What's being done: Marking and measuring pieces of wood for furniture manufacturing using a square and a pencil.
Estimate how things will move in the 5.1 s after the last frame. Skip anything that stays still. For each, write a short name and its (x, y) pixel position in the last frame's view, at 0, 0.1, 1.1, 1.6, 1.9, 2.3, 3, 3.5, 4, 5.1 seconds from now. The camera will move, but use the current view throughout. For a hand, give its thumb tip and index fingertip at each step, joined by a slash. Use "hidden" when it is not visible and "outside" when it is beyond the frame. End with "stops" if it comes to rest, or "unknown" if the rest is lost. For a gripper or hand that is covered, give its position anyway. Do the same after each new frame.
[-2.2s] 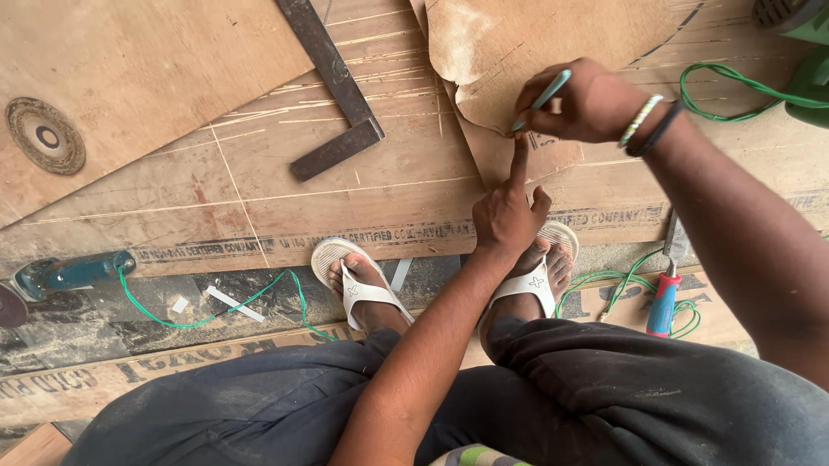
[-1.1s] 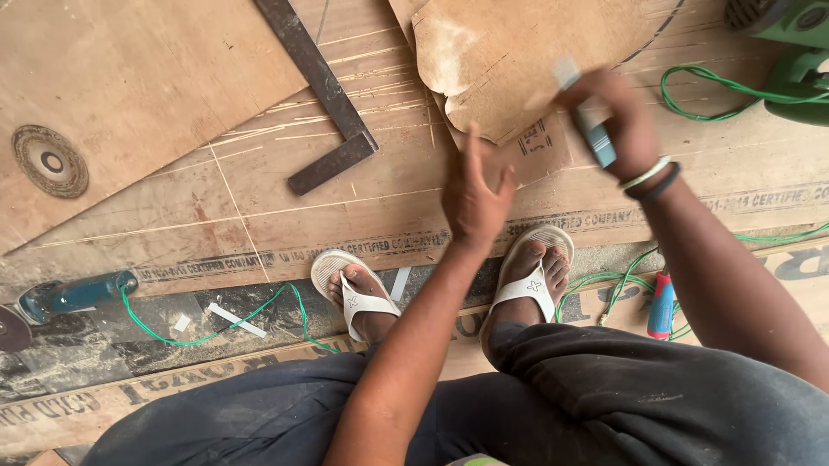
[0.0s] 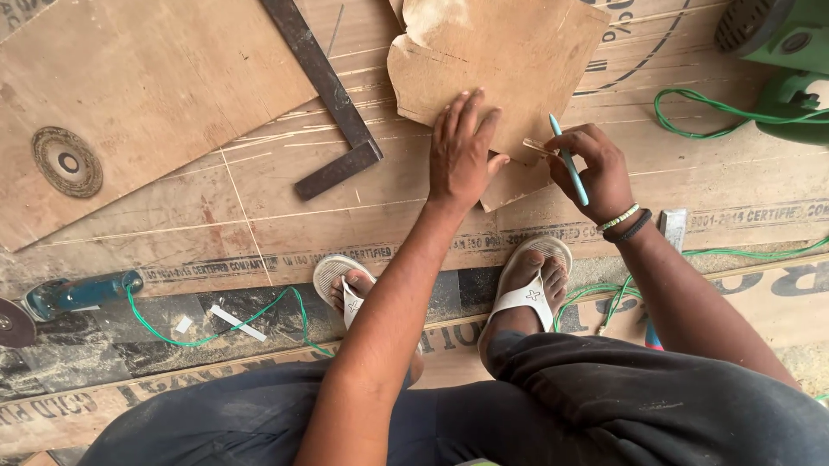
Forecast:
light blue pen: (569, 160) (567, 163) (545, 171) (545, 173) (544, 174) (547, 173) (544, 178) (591, 164) (567, 156) (585, 164)
tiny plywood scrap: (535, 148) (534, 152) (523, 162) stops
left hand: (504, 161)/(494, 108) (505, 162)/(495, 116) (511, 159)/(515, 150) (511, 156)/(511, 154) (511, 157)/(510, 156) (508, 156)/(510, 156) (501, 182)/(510, 156) (500, 197)/(513, 162) stops
right hand: (551, 160)/(551, 145) (549, 163)/(549, 148) (531, 170)/(534, 156) (531, 174)/(534, 157) (531, 175)/(534, 159) (527, 179)/(536, 158) (525, 176)/(527, 162) (564, 157)/(564, 142) (550, 164)/(538, 153) (565, 168)/(555, 161)

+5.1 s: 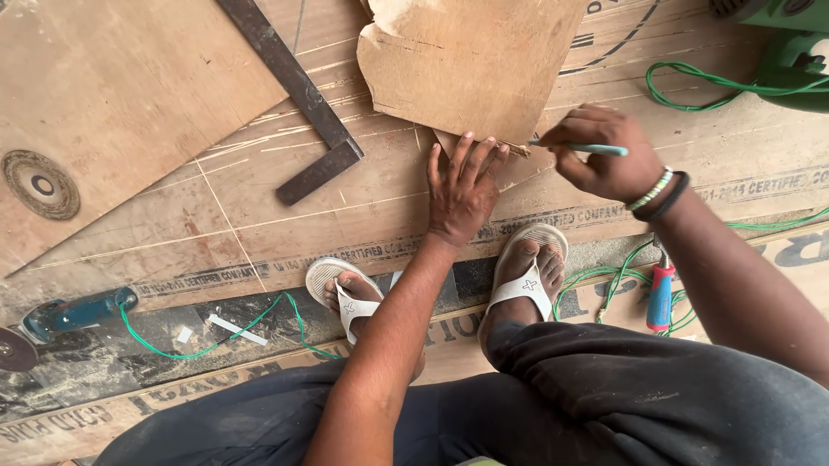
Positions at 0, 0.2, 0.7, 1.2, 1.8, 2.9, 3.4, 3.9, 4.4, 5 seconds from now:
light blue pen: (580, 146) (557, 147) (602, 133) (637, 111) (603, 56) (643, 64) (607, 85) (586, 82) (575, 96) (570, 113)
dark metal try square: (293, 80) (293, 80) (293, 80) (293, 80) (293, 80) (340, 45) outside outside outside outside
small plywood panel with broken edge: (466, 56) (466, 56) (466, 56) (466, 56) (470, 23) outside stops
tiny plywood scrap: (517, 149) (518, 150) (517, 151) (597, 109) hidden hidden hidden (615, 72) stops
left hand: (495, 185)/(505, 146) (495, 185)/(505, 147) (496, 186)/(505, 148) (468, 157)/(433, 124) (440, 81)/(379, 7) (409, 149)/(374, 124) (517, 139)/(505, 96) (514, 145)/(505, 107) (522, 142)/(516, 76) (509, 150)/(521, 38)
right hand: (560, 152)/(548, 145) (542, 156)/(528, 144) (578, 149)/(575, 147) (602, 120)/(612, 114) (582, 69)/(594, 44) (608, 75)/(610, 64) (572, 98)/(577, 103) (556, 95)/(567, 67) (544, 105)/(566, 74) (542, 118)/(546, 122)

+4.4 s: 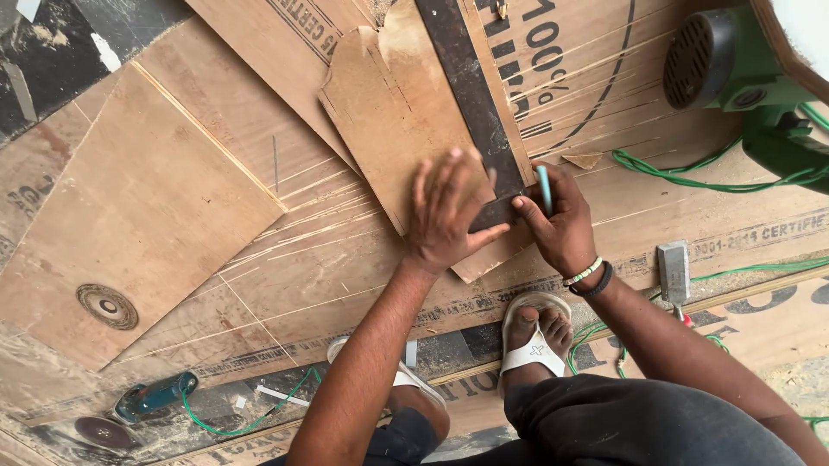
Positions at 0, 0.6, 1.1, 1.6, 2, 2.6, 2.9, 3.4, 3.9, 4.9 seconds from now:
light blue pen: (544, 189) (545, 201) (547, 198) (546, 196) (584, 135) (503, 35) (503, 54) (494, 40) (576, 233) (525, 145)
dark metal try square: (477, 110) (477, 108) (479, 110) (475, 107) (472, 104) (469, 101) (467, 98) (466, 96) (475, 96) (241, 145)
small plywood panel with broken edge: (417, 114) (417, 114) (417, 114) (417, 114) (417, 114) (417, 114) (417, 114) (417, 114) (417, 114) (407, 94)
left hand: (505, 230)/(485, 180) (494, 237)/(480, 152) (494, 237)/(480, 152) (495, 235)/(481, 151) (492, 236)/(479, 151) (491, 234)/(477, 150) (491, 233)/(477, 149) (493, 233)/(477, 148) (493, 232)/(481, 148) (227, 290)/(272, 238)
right hand: (515, 201)/(533, 169) (517, 210)/(525, 209) (524, 205)/(525, 205) (526, 203)/(524, 204) (566, 129)/(547, 138) (498, 39)/(483, 8) (502, 60)/(488, 39) (499, 53)/(481, 29) (565, 234)/(554, 219) (509, 167)/(517, 155)

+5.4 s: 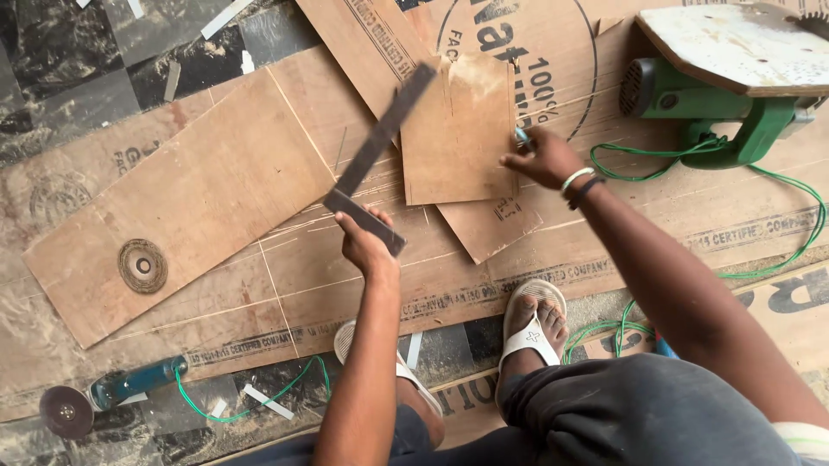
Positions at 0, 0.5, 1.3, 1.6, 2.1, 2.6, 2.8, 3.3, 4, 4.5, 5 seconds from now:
light blue pen: (522, 137) (554, 170) (564, 163) (543, 147) (566, 182) (568, 169) (560, 171) (558, 169) stops
dark metal try square: (373, 145) (356, 132) (405, 136) (409, 134) (419, 112) (472, 153) (471, 154) (466, 148) (468, 148) stops
small plywood panel with broken edge: (459, 129) (470, 147) (469, 193) (466, 191) (470, 182) stops
left hand: (334, 212)/(364, 207) (325, 205)/(354, 201) (363, 186)/(383, 196) (364, 188)/(385, 197) (354, 159)/(376, 173) (421, 139)/(408, 158) (419, 141)/(406, 159) (407, 131)/(398, 144) (421, 133)/(403, 144) (423, 140)/(406, 151) (420, 141)/(405, 154)
right hand: (503, 163)/(522, 139) (531, 188)/(547, 177) (539, 182)/(557, 180) (525, 161)/(537, 159) (545, 181)/(548, 188) (550, 174)/(552, 180) (543, 175)/(546, 179) (540, 175)/(551, 179) (532, 179)/(540, 170) (546, 176)/(550, 185) (543, 175)/(546, 182)

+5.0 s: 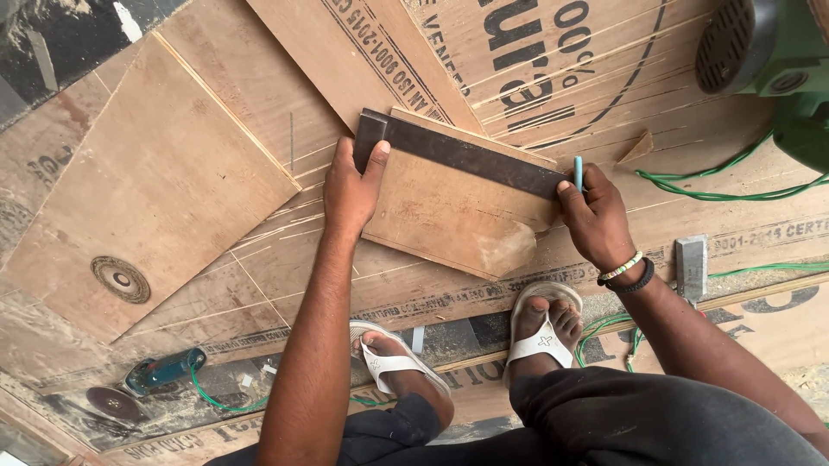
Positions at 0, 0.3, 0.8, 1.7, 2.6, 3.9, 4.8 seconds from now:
light blue pen: (578, 175) (578, 180) (577, 178) (630, 187) (418, 141) (744, 239) hidden
dark metal try square: (459, 155) (458, 157) (444, 176) (436, 291) (367, 243) (179, 266) (99, 381)
left hand: (384, 145)/(367, 156) (384, 146)/(367, 154) (430, 162)/(353, 151) (426, 163)/(356, 153) (427, 165)/(357, 150) (313, 174)/(315, 176) (285, 197)/(284, 211)
right hand: (562, 184)/(566, 191) (562, 188)/(565, 195) (559, 189)/(565, 192) (613, 166)/(592, 175) (431, 160)/(420, 138) (755, 247)/(736, 222) outside

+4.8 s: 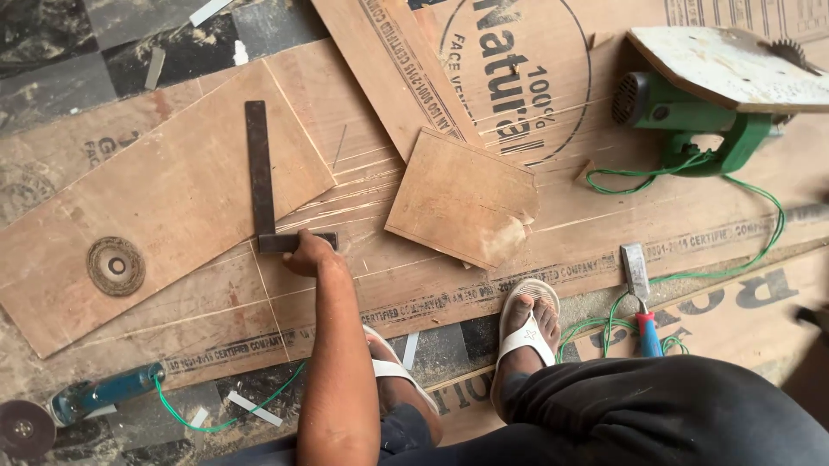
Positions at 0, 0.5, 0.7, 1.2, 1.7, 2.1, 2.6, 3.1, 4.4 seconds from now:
dark metal try square: (262, 181) (235, 182) (235, 182) (235, 182) (235, 182) (235, 182) (241, 230) (281, 303) (452, 62)
small plywood panel with broken edge: (462, 198) (465, 191) (467, 192) (464, 98) (438, 144) (437, 146) (435, 152) (434, 144) (434, 144)
left hand: (302, 230)/(293, 249) (426, 192)/(383, 176) (425, 198)/(400, 187) (450, 149)/(436, 137) (467, 201)/(464, 203) (337, 238)/(317, 259) (303, 254)/(284, 285) (404, 236)/(404, 225) (454, 250)/(446, 185)

